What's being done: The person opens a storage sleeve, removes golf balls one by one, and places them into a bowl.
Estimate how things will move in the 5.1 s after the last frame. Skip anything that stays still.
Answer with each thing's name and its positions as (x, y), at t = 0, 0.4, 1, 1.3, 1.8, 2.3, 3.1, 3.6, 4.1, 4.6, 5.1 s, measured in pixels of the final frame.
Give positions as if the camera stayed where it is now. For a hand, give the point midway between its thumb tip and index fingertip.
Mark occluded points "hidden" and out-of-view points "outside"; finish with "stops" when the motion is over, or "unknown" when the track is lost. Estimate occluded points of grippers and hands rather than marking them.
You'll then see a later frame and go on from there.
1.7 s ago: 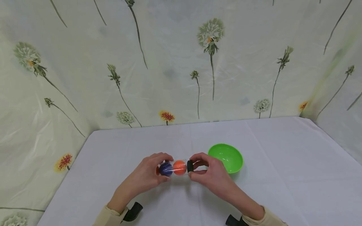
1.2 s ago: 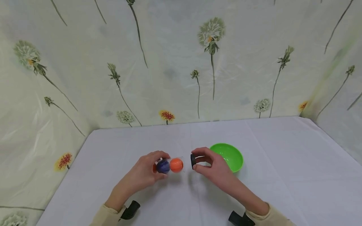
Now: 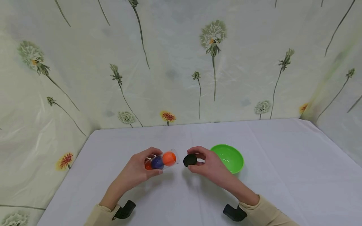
clear plastic ball sleeve: (159, 162) (159, 161) (159, 161) (158, 163) (159, 163) (159, 163) (160, 163) (162, 165) (163, 168) stops
black round cap: (190, 161) (186, 161) (180, 158) (178, 157) stops
orange golf ball: (169, 159) (167, 157) (165, 154) (163, 155) (164, 155) (165, 155) (169, 158) (173, 162) (176, 167) (176, 169) (176, 170)
blue golf ball: (158, 163) (158, 162) (159, 162) (157, 163) (159, 163) (158, 163) (159, 164) (162, 166) stops
orange golf ball: (148, 165) (149, 166) (151, 166) (152, 173) (154, 174) (154, 174) (150, 168) (152, 169) (154, 170) stops
left hand: (170, 162) (170, 160) (169, 158) (168, 158) (169, 159) (170, 159) (172, 161) (175, 165) (176, 168) stops
right hand: (194, 158) (191, 159) (185, 156) (183, 155) (183, 154) (183, 153) (191, 154) (192, 158) (190, 164) (190, 166) (190, 167)

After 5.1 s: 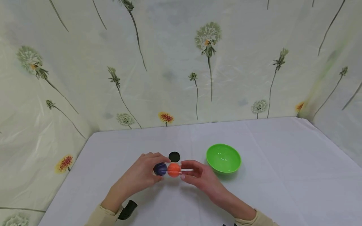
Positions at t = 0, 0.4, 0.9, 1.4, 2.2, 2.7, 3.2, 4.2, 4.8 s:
orange golf ball: (174, 169) (177, 170) (180, 170) (181, 169) (184, 169) (186, 168) (191, 164) (208, 154) (218, 153)
right hand: (188, 167) (186, 168) (187, 167) (189, 166) (191, 166) (193, 165) (198, 162) (215, 152) (223, 152)

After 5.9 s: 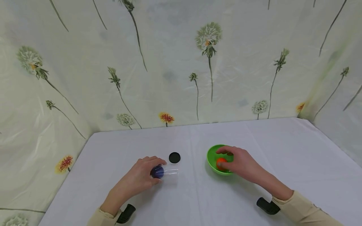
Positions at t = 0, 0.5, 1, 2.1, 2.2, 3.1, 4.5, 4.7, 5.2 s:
blue golf ball: (157, 172) (157, 171) (158, 170) (162, 169) (165, 170) (179, 170) (182, 168) (183, 167) (188, 164)
orange golf ball: hidden hidden hidden (153, 170) (154, 170) (166, 169) stops
right hand: (223, 156) (218, 153) (198, 159) (184, 165) (184, 166) (185, 165) (189, 164) (189, 163) (194, 161)

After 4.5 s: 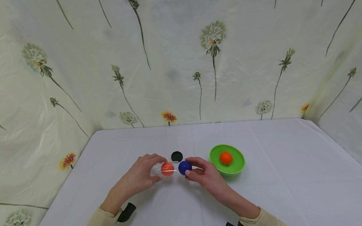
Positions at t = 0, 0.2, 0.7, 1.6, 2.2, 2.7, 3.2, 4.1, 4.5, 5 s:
blue golf ball: (185, 168) (186, 167) (191, 164) (211, 155) (220, 158) (220, 161) (220, 164) (223, 166) stops
orange golf ball: (167, 169) (167, 169) (167, 169) (154, 172) hidden hidden hidden hidden hidden hidden
right hand: (191, 163) (192, 163) (196, 161) (216, 153) (225, 157) (225, 159) (225, 159) (209, 158) (196, 162) (190, 163)

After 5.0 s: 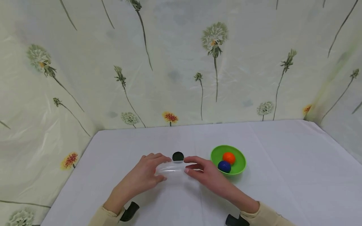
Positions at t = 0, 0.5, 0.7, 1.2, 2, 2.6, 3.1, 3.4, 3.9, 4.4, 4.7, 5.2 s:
orange golf ball: hidden hidden hidden (168, 169) (181, 170) (184, 170) (187, 168) (191, 163) (203, 157) (217, 151) (221, 151) (221, 153)
right hand: (191, 163) (189, 163) (188, 164) (187, 165) (188, 165) (190, 166) (193, 164) (198, 161) (209, 156) (221, 150) (226, 150) (226, 151)

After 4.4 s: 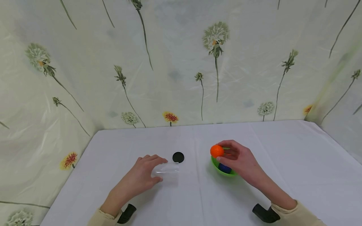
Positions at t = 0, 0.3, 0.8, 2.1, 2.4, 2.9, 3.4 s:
clear plastic ball sleeve: (161, 170) (161, 170) (160, 171) (157, 165) (154, 158) (149, 150) (150, 147)
orange golf ball: (217, 151) (221, 151) (221, 153) (220, 158) stops
left hand: (172, 169) (172, 170) (172, 170) (170, 164) (166, 157) (158, 148) (158, 145)

